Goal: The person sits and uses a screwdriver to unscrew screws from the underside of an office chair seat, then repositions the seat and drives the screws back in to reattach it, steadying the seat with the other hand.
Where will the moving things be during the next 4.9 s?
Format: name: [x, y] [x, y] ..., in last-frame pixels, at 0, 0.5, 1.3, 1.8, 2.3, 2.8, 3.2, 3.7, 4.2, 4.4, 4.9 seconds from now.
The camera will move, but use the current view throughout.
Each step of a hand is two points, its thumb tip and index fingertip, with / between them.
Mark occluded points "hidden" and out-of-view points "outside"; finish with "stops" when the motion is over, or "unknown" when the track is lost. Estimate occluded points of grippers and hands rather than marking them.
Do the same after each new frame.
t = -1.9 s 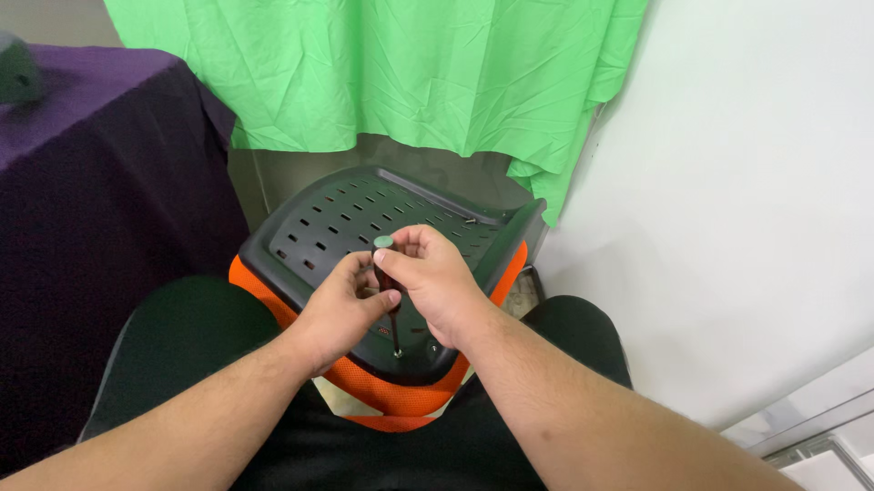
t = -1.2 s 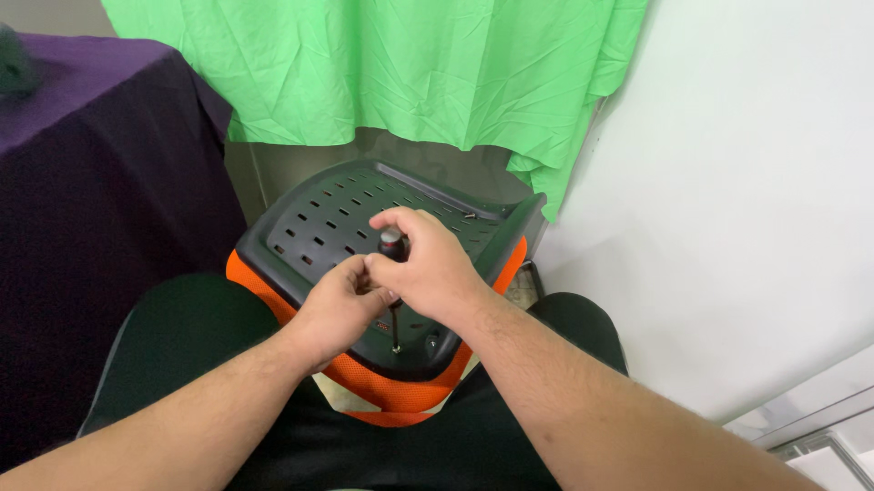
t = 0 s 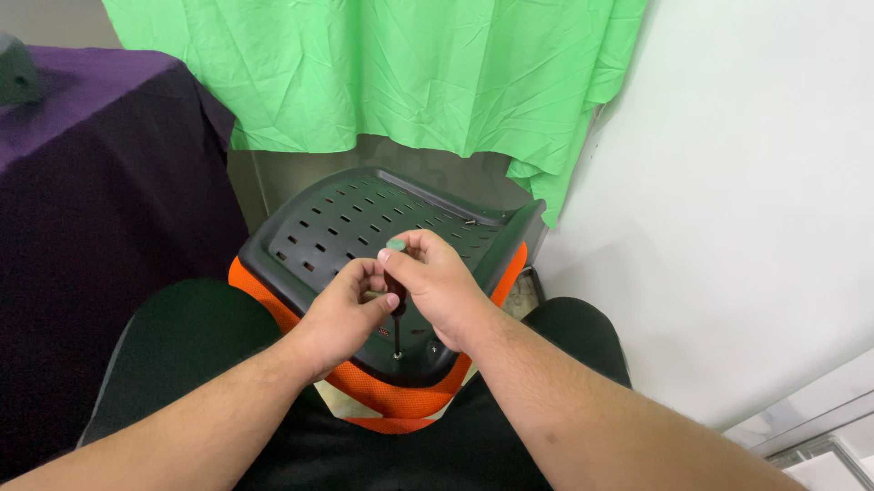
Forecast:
right hand: [385, 252]/[386, 250] [386, 249]/[388, 247] [394, 245]/[379, 240] [386, 256]/[385, 250] [392, 248]/[387, 251] [399, 248]/[383, 245] [397, 249]/[383, 246] [385, 264]/[386, 244] [386, 260]/[375, 247] [383, 260]/[390, 248] [393, 288]/[397, 283]

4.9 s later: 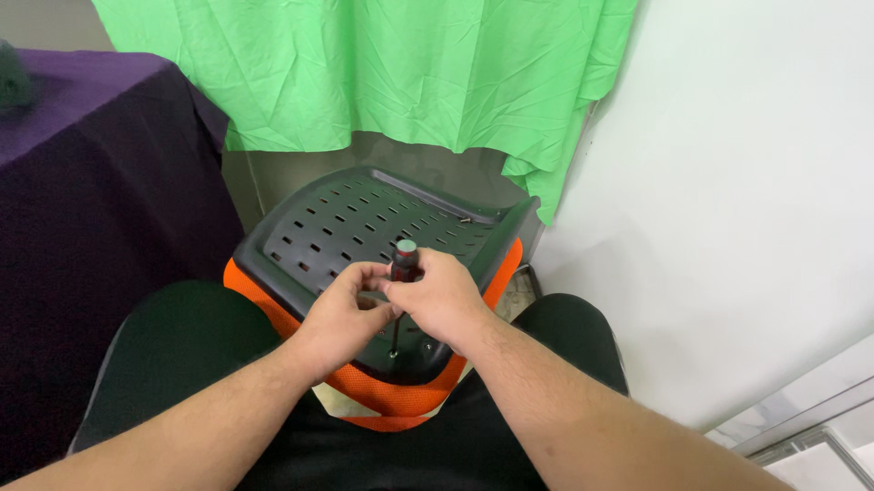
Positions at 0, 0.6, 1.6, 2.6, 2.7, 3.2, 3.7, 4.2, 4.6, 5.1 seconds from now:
dark red-handled screwdriver: [402, 284] [438, 273] [423, 274] [390, 271] [403, 269] [443, 266] [445, 274] [430, 277] [406, 273] [410, 263]
black perforated plastic chair shell: [373, 259] [349, 256] [359, 258] [403, 243] [400, 242] [355, 253] [362, 252] [382, 248] [388, 245] [420, 248]
orange swivel chair seat: [374, 293] [349, 290] [358, 293] [407, 285] [402, 284] [361, 287] [368, 287] [379, 287] [385, 287] [415, 286]
left hand: [398, 308]/[390, 275] [437, 348]/[443, 297] [399, 341]/[418, 292] [358, 326]/[366, 289] [368, 321]/[379, 281] [403, 330]/[420, 263] [399, 336]/[413, 276] [385, 316]/[397, 273] [369, 327]/[386, 270] [365, 302]/[353, 251]
right hand: [393, 292]/[397, 287] [426, 263]/[434, 237] [416, 273]/[418, 252] [377, 270]/[381, 241] [392, 266]/[398, 236] [442, 265]/[447, 230] [439, 272]/[446, 239] [420, 278]/[425, 243] [395, 276]/[400, 242] [391, 268]/[396, 243]

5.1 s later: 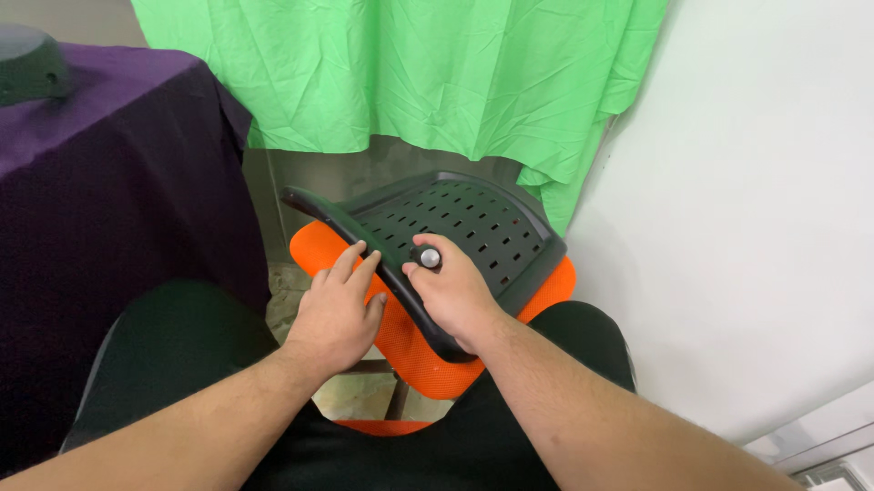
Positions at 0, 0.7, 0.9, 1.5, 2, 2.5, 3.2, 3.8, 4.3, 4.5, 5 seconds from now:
dark red-handled screwdriver: [427, 263] [418, 282] [399, 287] [373, 288] [372, 286] [372, 288] [371, 289] [364, 276] [361, 278] [361, 277] [364, 285]
black perforated plastic chair shell: [440, 248] [435, 266] [429, 266] stops
orange swivel chair seat: [432, 285] [427, 300] [420, 301] [424, 296] stops
small metal screw: hidden hidden hidden hidden hidden hidden [434, 324] [425, 324] [419, 334] [417, 338] hidden
left hand: [381, 299]/[373, 249] [384, 312]/[386, 254] [383, 302]/[386, 270] [388, 296]/[380, 284] [389, 295]/[383, 278] [390, 297]/[384, 277] [390, 296]/[385, 274] [377, 290]/[367, 278] [379, 286]/[372, 267] [377, 287]/[370, 268] [382, 293]/[375, 274]
right hand: [409, 266]/[414, 243] [397, 280]/[397, 262] [387, 303]/[389, 271] [446, 333]/[442, 319] [442, 355]/[433, 321] [444, 346]/[433, 328] [441, 329]/[438, 320] [426, 326]/[424, 318] [419, 342]/[426, 331] [417, 342]/[425, 335] [416, 342]/[428, 343]

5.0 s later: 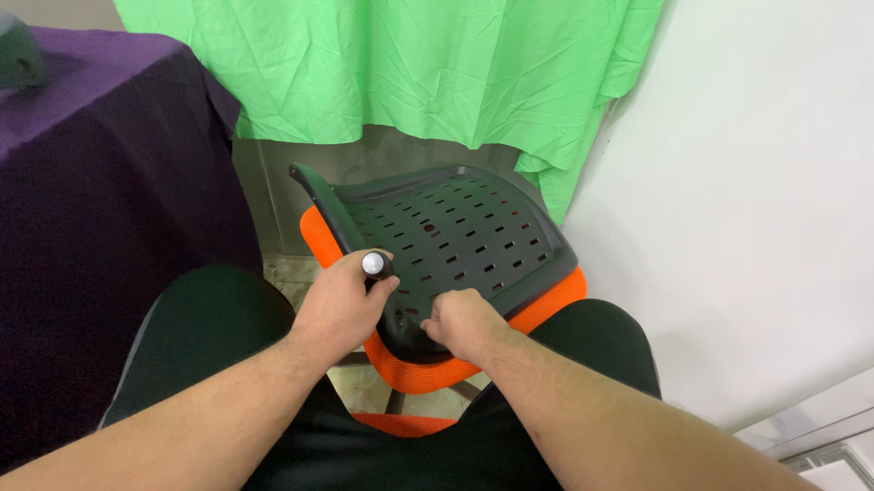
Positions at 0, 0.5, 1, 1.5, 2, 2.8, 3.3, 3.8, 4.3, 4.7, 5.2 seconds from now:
dark red-handled screwdriver: [376, 270] [376, 271] [378, 273] [376, 271] [378, 272] [378, 271] [381, 274] [422, 270] [472, 258] [469, 261] [454, 267]
left hand: [394, 278]/[386, 259] [394, 279]/[386, 259] [394, 279]/[387, 258] [394, 280]/[387, 259] [393, 280]/[388, 260] [395, 279]/[388, 256] [397, 280]/[392, 260] [409, 295]/[404, 282] [407, 305]/[441, 286] [413, 308]/[442, 291] [447, 304]/[443, 279]
right hand: [428, 327]/[440, 328] [432, 321]/[447, 337] [431, 334]/[445, 339] [433, 326]/[434, 322] [430, 320]/[444, 334] [436, 318]/[444, 327] [432, 322]/[445, 337] [415, 289]/[414, 260] [469, 241]/[475, 238] [467, 246]/[473, 238] [443, 255]/[463, 253]

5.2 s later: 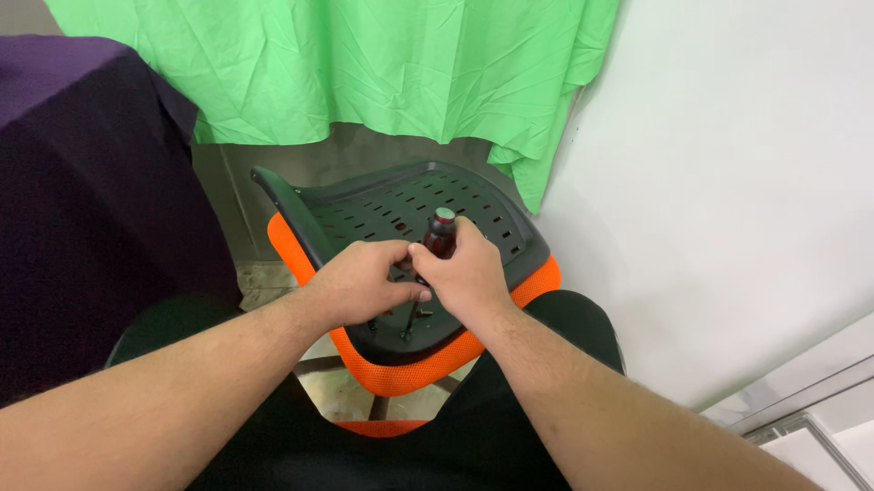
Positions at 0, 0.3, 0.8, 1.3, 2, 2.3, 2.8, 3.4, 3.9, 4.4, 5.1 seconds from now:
left hand: [425, 296]/[420, 272] [424, 283]/[418, 276] [425, 284]/[410, 278] [420, 279]/[424, 272] [421, 280]/[419, 270] [423, 279]/[420, 270] [420, 280]/[419, 262] [419, 277]/[422, 264] [415, 287]/[410, 271] [415, 279]/[424, 274] [418, 286]/[412, 278]
right hand: [419, 249]/[438, 246] [435, 229]/[430, 206] [424, 222]/[428, 218] [436, 214]/[422, 210] [423, 219]/[420, 220] [424, 218]/[425, 216] [424, 219]/[421, 217] [420, 227]/[423, 220] [416, 230]/[422, 223] [430, 227]/[418, 216] [421, 226]/[428, 220]

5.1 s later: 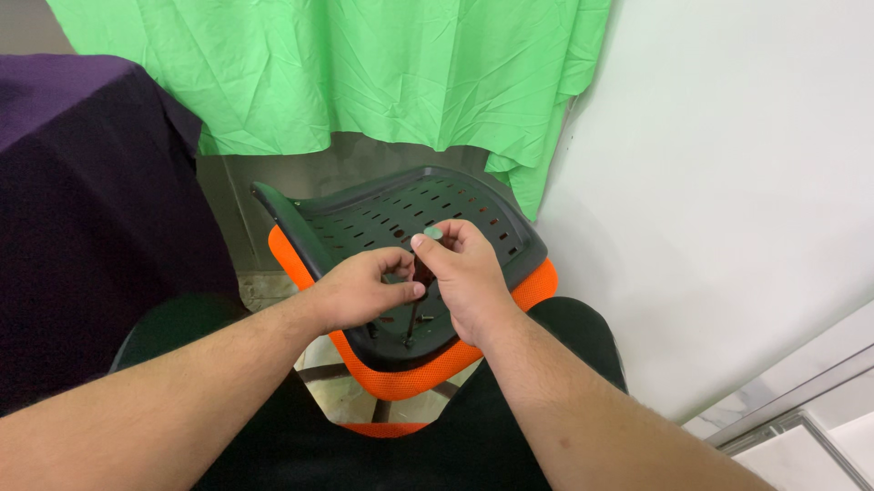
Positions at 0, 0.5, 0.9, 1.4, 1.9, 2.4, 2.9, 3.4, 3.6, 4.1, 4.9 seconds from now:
left hand: [418, 291]/[412, 284] [417, 290]/[420, 276] [416, 287]/[419, 281] [418, 289]/[414, 279] [419, 287]/[419, 270] [417, 286]/[426, 271] [413, 284]/[415, 281] [415, 288]/[413, 269] [415, 288]/[420, 279] stops

